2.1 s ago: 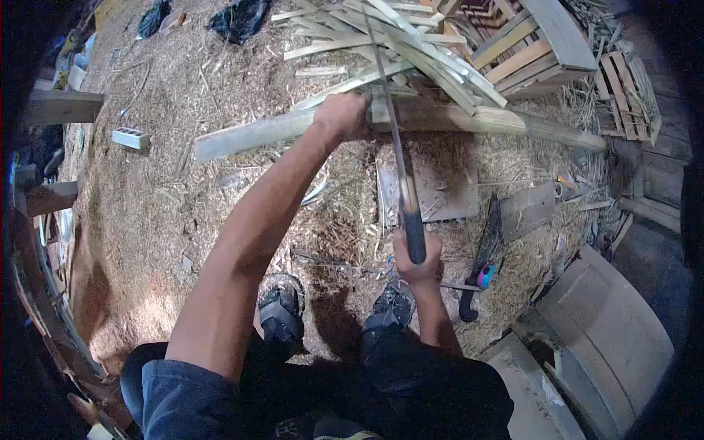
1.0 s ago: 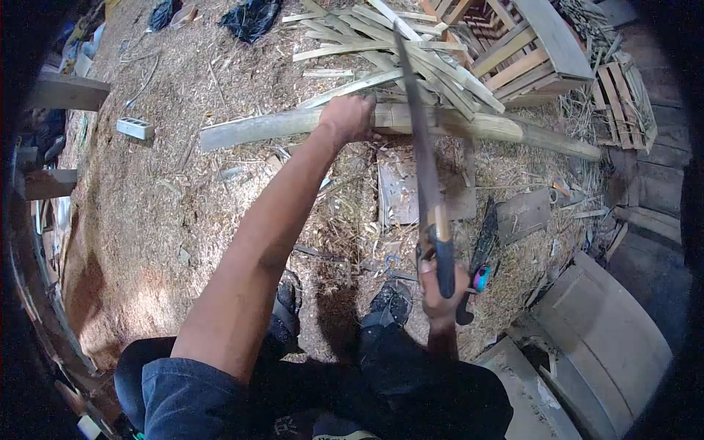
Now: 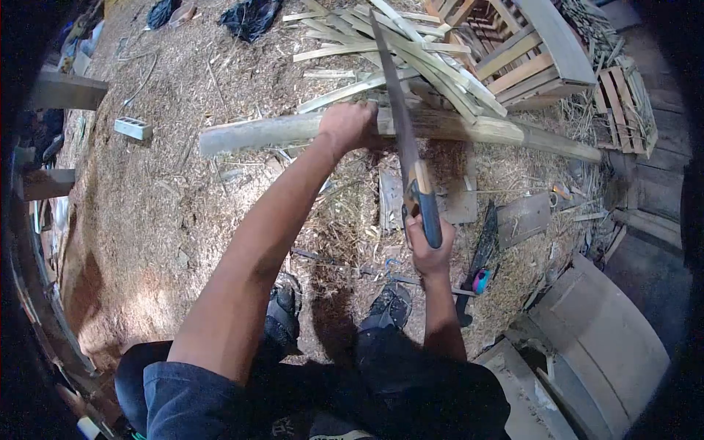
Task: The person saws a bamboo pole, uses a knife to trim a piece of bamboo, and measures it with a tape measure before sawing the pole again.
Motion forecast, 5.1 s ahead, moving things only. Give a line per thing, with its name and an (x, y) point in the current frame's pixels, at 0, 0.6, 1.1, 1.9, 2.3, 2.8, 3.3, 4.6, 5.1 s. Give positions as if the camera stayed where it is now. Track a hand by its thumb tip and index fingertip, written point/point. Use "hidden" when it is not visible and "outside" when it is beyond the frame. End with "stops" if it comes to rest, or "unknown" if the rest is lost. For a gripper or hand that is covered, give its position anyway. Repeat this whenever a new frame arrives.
hand saw with wooden handle: (405, 134) (423, 225) (405, 143) (421, 179) (417, 214) (405, 134) (413, 200) (408, 138) (413, 139)
left hand: (371, 135)/(364, 115) (377, 140)/(366, 110) (371, 137)/(368, 108) (376, 133)/(367, 108) (377, 139)/(366, 110) (379, 141)/(366, 112) (374, 133)/(369, 105) (379, 135)/(371, 107) (387, 141)/(379, 104)
right hand: (413, 220)/(417, 228) (424, 285)/(428, 287) (415, 236)/(419, 238) (416, 279)/(417, 285) (426, 322)/(432, 325) (413, 220)/(415, 228) (412, 295)/(415, 298) (414, 220)/(415, 232) (428, 221)/(428, 228)

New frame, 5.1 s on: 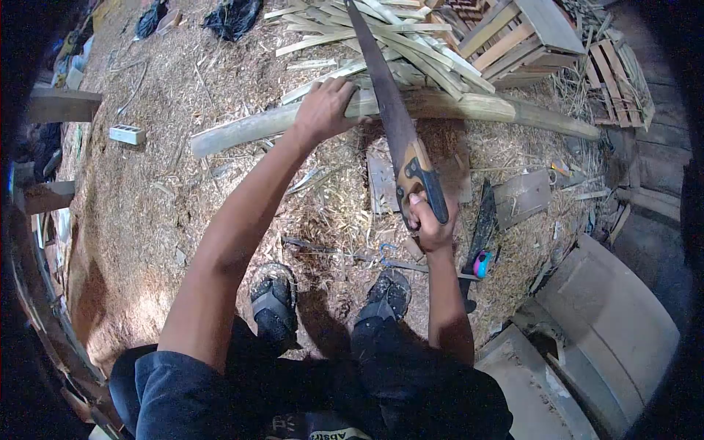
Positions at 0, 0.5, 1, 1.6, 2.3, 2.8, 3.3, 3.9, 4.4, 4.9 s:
hand saw with wooden handle: (394, 115) (389, 114) (389, 115) (392, 121) (399, 124) (428, 125) (396, 125) (444, 151) (462, 150) (465, 146)
wide flat bamboo piece: (295, 117) (289, 114) (289, 109) (297, 108) (308, 106) (308, 102) (312, 120) (316, 172) (345, 201) (327, 198)
left hand: (370, 122)/(359, 87) (364, 112)/(348, 86) (370, 116)/(350, 89) (362, 126)/(351, 87) (356, 117)/(356, 86) (346, 107)/(335, 84) (348, 126)/(341, 99) (367, 154)/(352, 148) (385, 191)/(381, 189) (382, 179)/(372, 187)
right hand: (416, 198)/(417, 205) (403, 196)/(408, 206) (394, 199)/(401, 208) (395, 212)/(401, 221) (412, 220)/(414, 236) (411, 257)/(415, 263) (403, 256)/(406, 269) (419, 237)/(429, 241) (446, 255)/(458, 238) (456, 286)/(470, 282)

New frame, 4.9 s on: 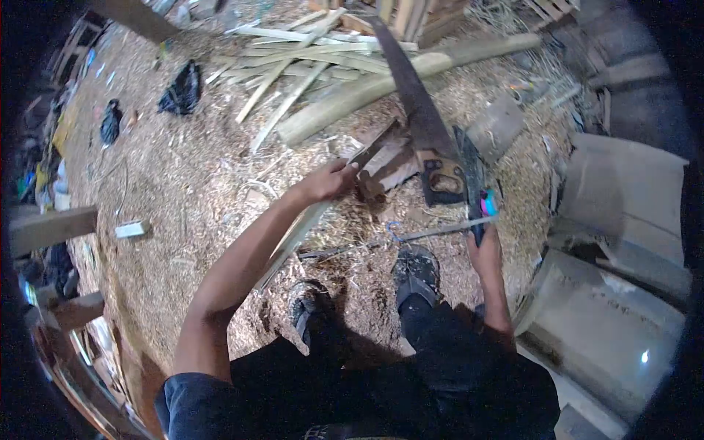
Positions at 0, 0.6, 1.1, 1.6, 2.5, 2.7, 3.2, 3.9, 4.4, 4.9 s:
wide flat bamboo piece: (319, 203) (259, 150) (257, 150) (259, 150) (254, 158) (257, 158) (249, 151) stops
black-handled machete knife: (474, 185) (403, 143) (343, 136) (342, 132) (330, 122) (324, 108) (314, 99) (316, 94) (316, 104) (317, 97)
thin narrow bamboo strip: (401, 238) (431, 220) (375, 178) (372, 175) (366, 169) (371, 173) (361, 157) (362, 149) (355, 153) (358, 153)
left hand: (356, 166)/(353, 178) (307, 132)/(297, 100) (290, 143)/(261, 136) (287, 145)/(263, 138) (286, 152)/(269, 143) (289, 151)/(269, 146) (277, 142)/(256, 142) (277, 142)/(256, 141) (277, 141)/(255, 141) (278, 146)/(258, 146)
right hand: (473, 233)/(484, 224) (409, 220)/(418, 205) (357, 181)/(365, 173) (353, 164)/(363, 157) (344, 161)/(355, 149) (343, 162)/(351, 147) (334, 148)/(340, 138) (331, 144)/(342, 132) (327, 143)/(339, 133) (330, 149)/(341, 136)

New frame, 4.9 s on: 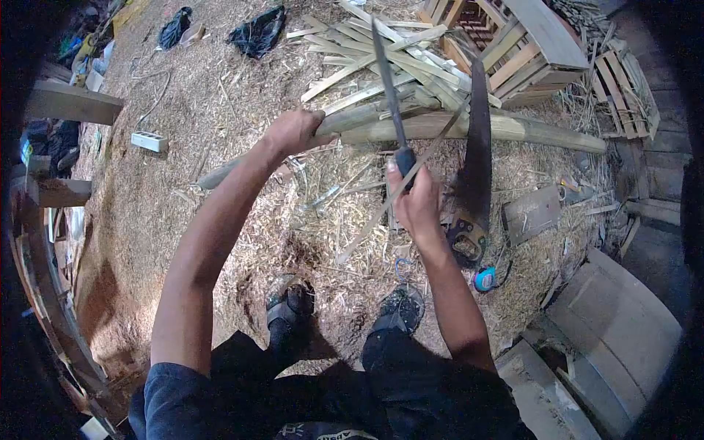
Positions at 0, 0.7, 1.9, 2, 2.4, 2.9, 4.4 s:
wide flat bamboo piece: (305, 134) (306, 132) (303, 143) (302, 144) (302, 144) (304, 144) (317, 171)
black-handled machete knife: (394, 110) (390, 133) (377, 129) (375, 129) (376, 124) (379, 131) (360, 142)
left hand: (334, 139)/(313, 128) (336, 142)/(318, 125) (333, 142)/(320, 123) (334, 142)/(321, 123) (333, 143)/(317, 127) (330, 145)/(319, 120) (342, 140)/(338, 160)
right hand: (388, 172)/(402, 163) (395, 175)/(401, 178) (383, 182)/(397, 174) (382, 182)/(396, 178) (388, 180)/(397, 173) (379, 177)/(388, 174) (388, 189)/(405, 181)

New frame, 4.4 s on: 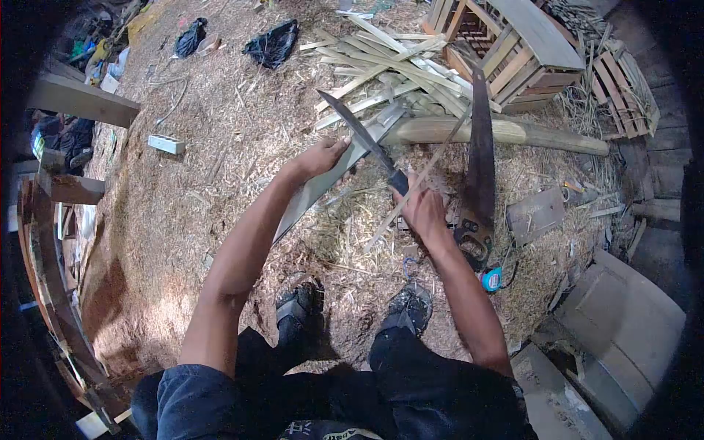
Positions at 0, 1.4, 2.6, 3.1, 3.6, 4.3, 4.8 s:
wide flat bamboo piece: (329, 170) (320, 179) (317, 181) (309, 186) (277, 166) (361, 114) (303, 139)
black-handled machete knife: (370, 145) (392, 146) (389, 132) (391, 133) (418, 122) (473, 155) (408, 150)
thin narrow bamboo strip: (421, 178) (405, 165) (413, 174) (419, 169) (458, 170) (454, 179) (451, 184)
left hand: (353, 142)/(349, 161) (353, 161)/(347, 171) (349, 160)/(343, 169) (348, 159)/(345, 169) (312, 149)/(304, 163) (378, 96)/(386, 112) (336, 143)/(321, 126)
right hand: (395, 188)/(412, 181) (403, 182)/(414, 172) (401, 174)/(406, 173) (400, 178)/(410, 173) (419, 173)/(425, 192) (476, 195)/(467, 217) (391, 193)/(398, 203)

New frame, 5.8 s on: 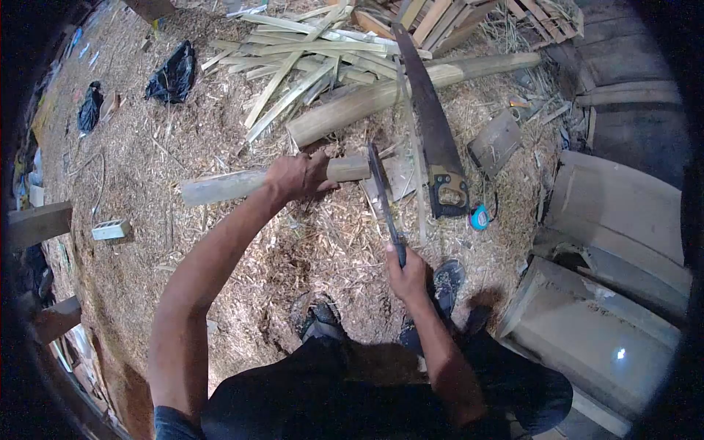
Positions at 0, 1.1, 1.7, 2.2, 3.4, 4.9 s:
wide flat bamboo piece: (277, 178) (276, 181) (298, 182) (298, 137) (286, 104) (302, 152)
black-handled machete knife: (386, 209) (386, 207) (397, 173) (400, 184) (374, 167) (441, 143)
left hand: (337, 185)/(319, 158) (332, 190)/(316, 161) (328, 143)/(325, 163) (302, 85)/(310, 95) (274, 99)/(277, 90) (261, 152)/(273, 150)
right hand: (391, 245)/(397, 257) (391, 248)/(394, 256) (397, 232)/(395, 236) (400, 233)/(396, 249) (375, 228)/(367, 244) (392, 182)/(399, 183)

